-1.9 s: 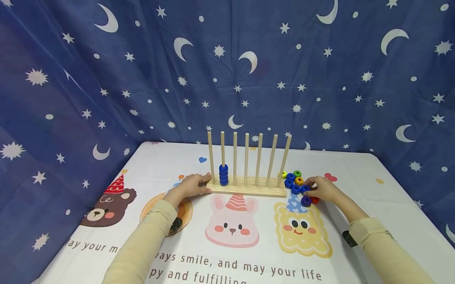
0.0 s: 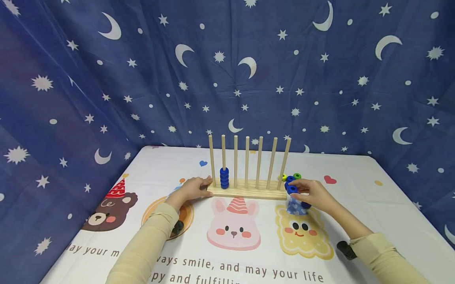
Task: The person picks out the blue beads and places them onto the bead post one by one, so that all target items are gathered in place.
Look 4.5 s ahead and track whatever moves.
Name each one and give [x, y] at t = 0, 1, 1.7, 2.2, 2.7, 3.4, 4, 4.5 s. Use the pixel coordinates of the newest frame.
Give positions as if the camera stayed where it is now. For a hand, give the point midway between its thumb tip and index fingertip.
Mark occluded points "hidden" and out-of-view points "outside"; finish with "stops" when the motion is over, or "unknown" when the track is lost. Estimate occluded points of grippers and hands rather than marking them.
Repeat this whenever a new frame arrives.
blue ring bead: [293, 189] [260, 184] [245, 176] [235, 169] [229, 158] [227, 143] [224, 135] [222, 129]
right hand: [289, 190] [257, 184] [242, 176] [233, 170] [228, 158] [225, 143] [222, 136] [220, 130]

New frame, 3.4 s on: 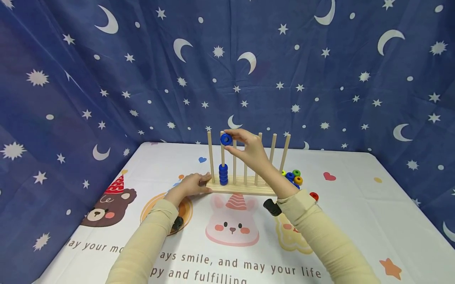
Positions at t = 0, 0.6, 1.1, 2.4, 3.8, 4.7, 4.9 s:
blue ring bead: [226, 140] [223, 131] [221, 126] [221, 128] [223, 163] stops
right hand: [224, 140] [220, 132] [219, 127] [219, 130] [220, 127] [236, 133] [242, 137]

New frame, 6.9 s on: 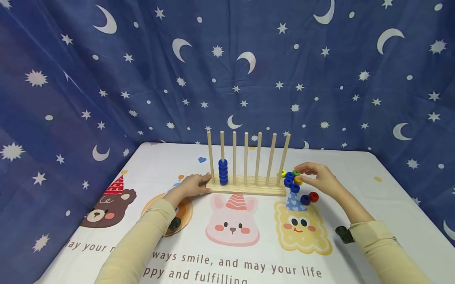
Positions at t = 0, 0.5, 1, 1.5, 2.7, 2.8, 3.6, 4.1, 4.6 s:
blue ring bead: [295, 188] [295, 188] [295, 188] [294, 188] [295, 188] [295, 188] [292, 191] [287, 190] [280, 188]
right hand: [295, 173] [295, 181] [294, 186] [293, 189] [294, 189] [293, 190] [290, 192] [285, 192] [277, 190]

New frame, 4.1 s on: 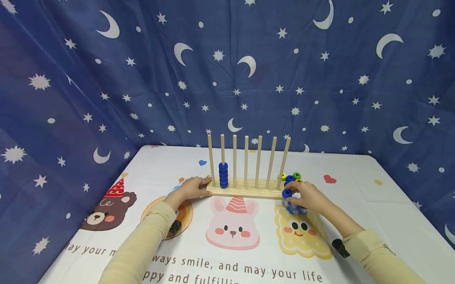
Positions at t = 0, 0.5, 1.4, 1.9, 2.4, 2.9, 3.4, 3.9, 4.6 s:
blue ring bead: [287, 193] [280, 191] [266, 189] [257, 187] [249, 184] [240, 181] [234, 174] [228, 165] [226, 146]
right hand: [285, 195] [278, 193] [263, 190] [254, 189] [246, 185] [238, 181] [232, 175] [227, 166] [224, 147]

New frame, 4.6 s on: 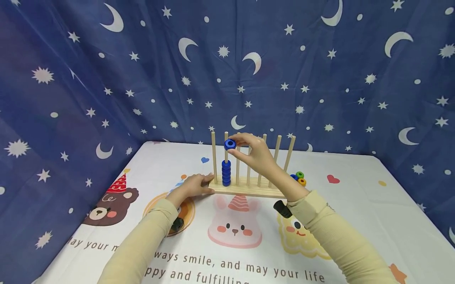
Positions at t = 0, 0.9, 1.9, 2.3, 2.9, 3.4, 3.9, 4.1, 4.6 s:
blue ring bead: [230, 144] [228, 129] [227, 127] [227, 127] [226, 159] stops
right hand: [229, 145] [227, 129] [226, 128] [225, 128] [225, 130] [225, 130] [226, 131] [226, 131] [234, 121]

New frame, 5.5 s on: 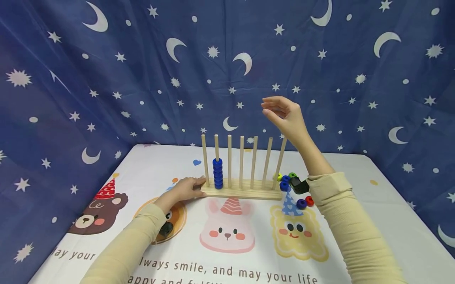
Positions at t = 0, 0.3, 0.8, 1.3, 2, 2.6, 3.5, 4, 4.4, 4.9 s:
right hand: [263, 105] [274, 113] [287, 129] [288, 144] [286, 160] [285, 174] [283, 185] [282, 189] stops

